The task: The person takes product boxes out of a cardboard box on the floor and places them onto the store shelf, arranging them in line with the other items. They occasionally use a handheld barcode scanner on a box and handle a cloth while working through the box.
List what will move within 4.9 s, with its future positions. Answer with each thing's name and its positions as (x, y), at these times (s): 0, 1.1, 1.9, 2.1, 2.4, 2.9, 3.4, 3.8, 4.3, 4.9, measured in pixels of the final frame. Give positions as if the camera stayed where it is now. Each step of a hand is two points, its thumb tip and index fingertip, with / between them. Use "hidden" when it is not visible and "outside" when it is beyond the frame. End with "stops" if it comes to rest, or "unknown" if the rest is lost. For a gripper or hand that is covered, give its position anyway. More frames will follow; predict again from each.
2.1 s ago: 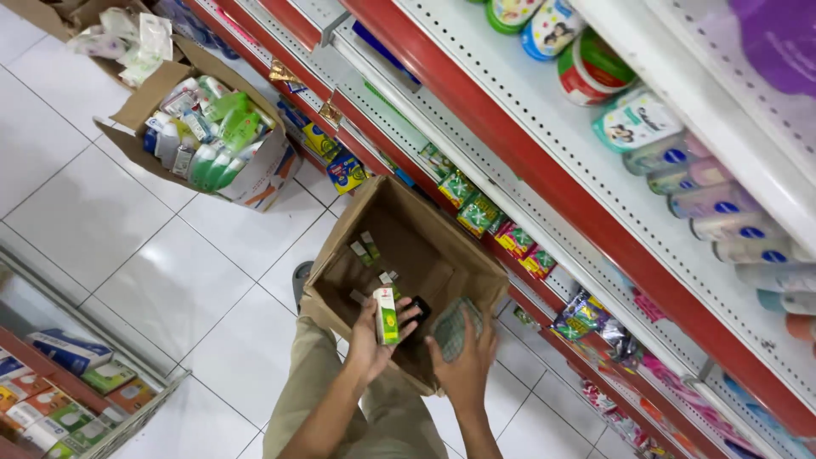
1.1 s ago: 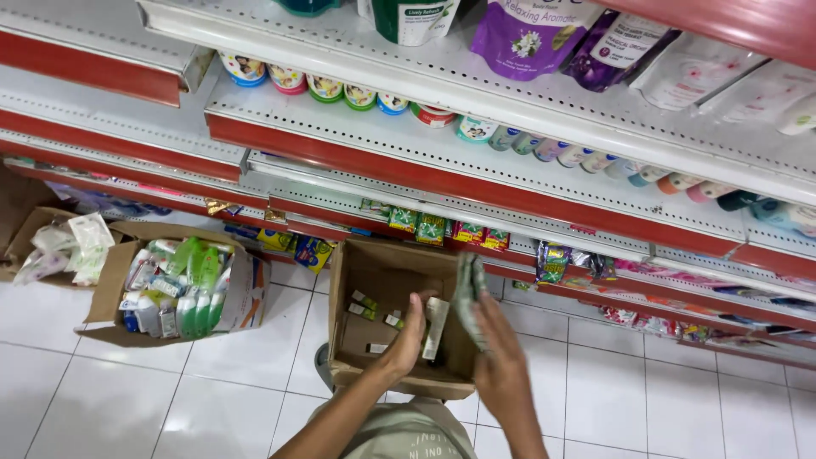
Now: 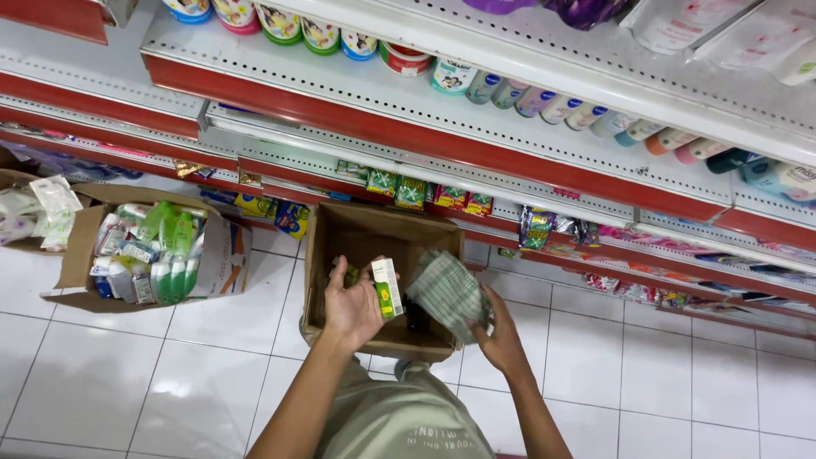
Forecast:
small green and white product box: (386, 288) (326, 308) (370, 246) (373, 242) (391, 240) (386, 237) (309, 263) (278, 284) (294, 281) (372, 274)
green checkered cloth: (447, 295) (403, 267) (400, 277) (400, 277) (400, 277) (400, 277) (400, 277) (400, 277) (401, 274) (436, 300)
black handheld barcode scanner: (406, 293) (406, 293) (449, 296) (447, 321) (439, 319) (433, 316) (402, 295) (338, 292) stops
left hand: (339, 256)/(385, 256) (328, 317)/(322, 294) (361, 248)/(356, 228) (360, 234)/(368, 215) (381, 225)/(382, 204) (377, 224)/(376, 201) (299, 257)/(299, 239) (271, 282)/(273, 267) (290, 282)/(294, 268) (371, 277)/(358, 251)
right hand: (476, 321)/(482, 290) (404, 320)/(402, 308) (436, 330)/(429, 301) (441, 355)/(434, 328) (437, 355)/(432, 318) (430, 345)/(428, 317) (403, 318)/(407, 296) (323, 305)/(325, 303) (393, 308)/(397, 304) (461, 301)/(463, 289)

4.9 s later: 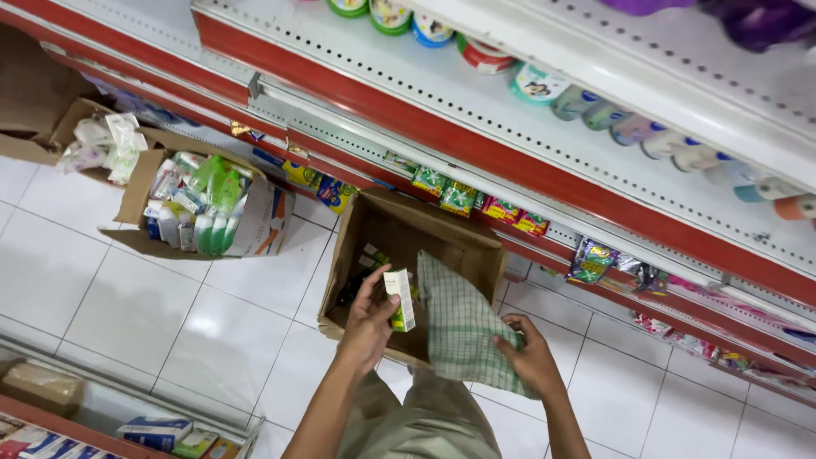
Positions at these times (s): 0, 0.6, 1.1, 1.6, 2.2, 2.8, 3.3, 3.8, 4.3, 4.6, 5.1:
small green and white product box: (399, 300) (581, 334) hidden hidden hidden hidden hidden hidden hidden hidden hidden
small green and white product box: (409, 286) (409, 286) (409, 286) (409, 286) (409, 286) (409, 286) (409, 286) (409, 286) (397, 285) (398, 299) (444, 286)
green checkered cloth: (465, 325) (481, 324) stops
left hand: (399, 299)/(390, 266) (553, 332)/(561, 274) unknown
right hand: (492, 337)/(497, 323) (558, 347)/(580, 312) unknown

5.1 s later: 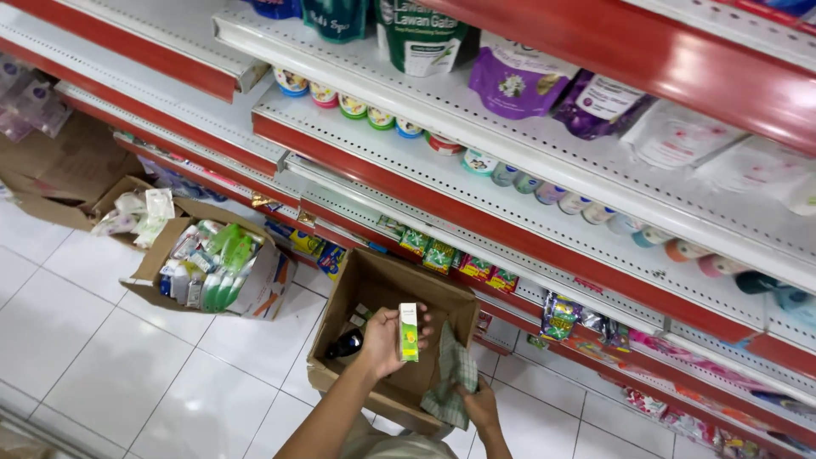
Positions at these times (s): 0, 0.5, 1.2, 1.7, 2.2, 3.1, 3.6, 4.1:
small green and white product box: (408, 331) (459, 346) (424, 326) (402, 314) (414, 349) (389, 336) (389, 336) (384, 327)
green checkered cloth: (451, 379) (486, 335) (446, 305) (464, 379) (447, 367) (460, 388) (448, 387) (448, 387)
left hand: (394, 308)/(420, 309) (458, 326)/(467, 320) (414, 294)/(454, 305) (375, 278)/(408, 285) (406, 347)/(414, 304) (358, 372)/(361, 362) (364, 343)/(358, 331) (373, 366)/(372, 362)
right hand: (453, 383)/(465, 374) (480, 369)/(503, 318) (429, 380)/(431, 326) (497, 407)/(488, 381) (457, 392)/(449, 353) (479, 388)/(486, 388) (482, 391)/(498, 390) (388, 346)/(385, 336)

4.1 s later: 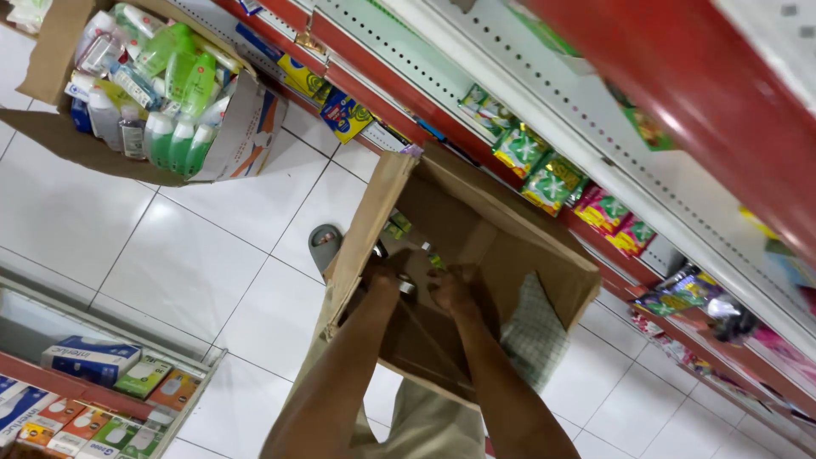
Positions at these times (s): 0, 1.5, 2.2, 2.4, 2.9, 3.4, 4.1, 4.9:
small green and white product box: (435, 259) outside outside outside outside (782, 443) (556, 395) outside
black handheld barcode scanner: (379, 259) outside outside outside outside (449, 333) (372, 256) (421, 259)
left hand: (398, 279)/(397, 272) outside outside outside outside (438, 392)/(434, 335) (388, 262)/(383, 252) (624, 439)/(622, 411)
right hand: (434, 281)/(431, 267) outside/(768, 409) outside/(736, 440) outside/(739, 447) outside/(770, 439) (723, 458)/(717, 412) (551, 426)/(546, 392) outside

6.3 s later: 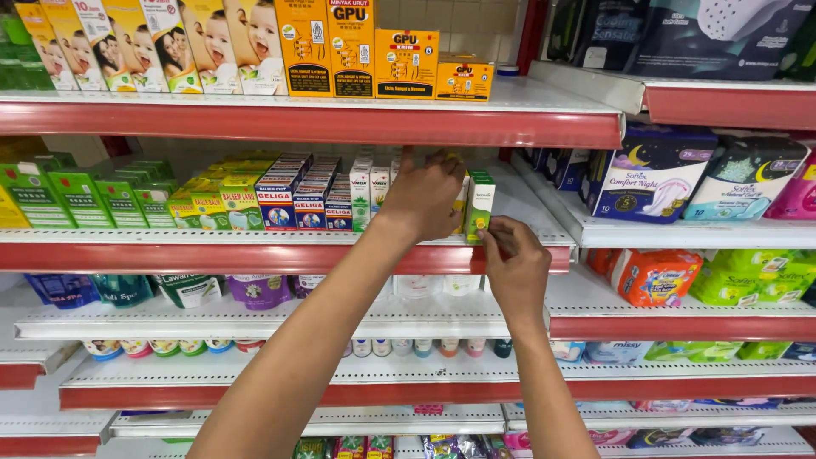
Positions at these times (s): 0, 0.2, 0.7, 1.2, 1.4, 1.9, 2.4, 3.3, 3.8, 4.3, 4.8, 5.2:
small green and white product box: (479, 209) (476, 210) (474, 205) (471, 204) (469, 204) (440, 208) hidden hidden hidden hidden hidden hidden
left hand: (453, 215)/(453, 171) (451, 216)/(453, 168) (453, 220)/(453, 168) (451, 219)/(451, 170) (453, 220)/(450, 171) (417, 299)/(407, 243) outside outside outside outside outside outside
right hand: (482, 232)/(490, 220) (480, 232)/(488, 222) (476, 227)/(483, 218) (475, 222)/(482, 216) (473, 222)/(481, 216) (468, 311)/(478, 303) outside outside outside outside outside outside

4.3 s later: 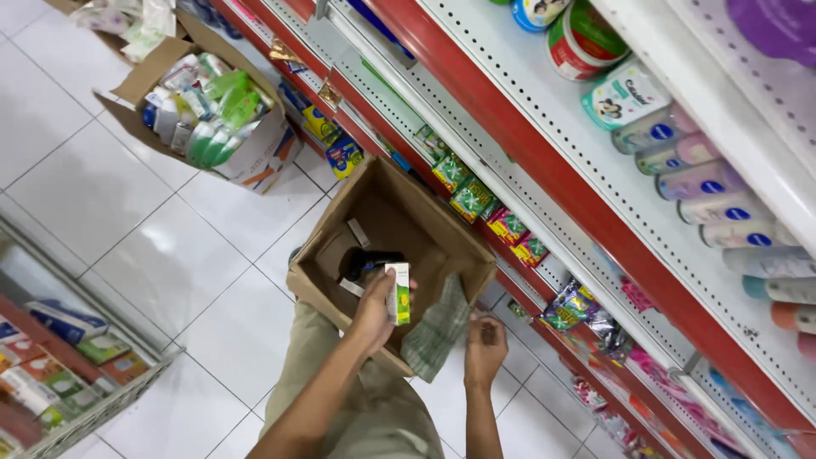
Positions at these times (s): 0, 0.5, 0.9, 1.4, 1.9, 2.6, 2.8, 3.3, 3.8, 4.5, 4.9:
small green and white product box: (398, 293) (451, 356) (446, 340) (433, 355) (414, 378) (364, 266) (334, 246) (306, 186) (311, 178) (313, 185) (351, 216)
green checkered cloth: (436, 330) (464, 338) (441, 331) (433, 309) (447, 301) (457, 340) (448, 309) (456, 308) stops
black handheld barcode scanner: (365, 264) (365, 264) (365, 264) (365, 264) (365, 264) (365, 264) (365, 264) (368, 260) (370, 277) (375, 271) (432, 326)
left hand: (391, 271)/(410, 272) (431, 298)/(449, 299) (440, 274)/(447, 266) (416, 235)/(457, 264) (432, 278)/(452, 285) (341, 242)/(361, 241) (325, 245)/(337, 232) (306, 248)/(313, 235) (312, 236)/(320, 225) (318, 214)/(331, 220) (360, 206)/(388, 199)
right hand: (460, 319)/(466, 318) (481, 344)/(481, 324) (459, 398)/(469, 341) (424, 413)/(420, 346) (458, 381)/(468, 316) (471, 350)/(502, 340) (427, 326)/(442, 315) (381, 267)/(378, 249) (373, 293)/(386, 268) (368, 280)/(377, 271) (408, 353)/(412, 337)

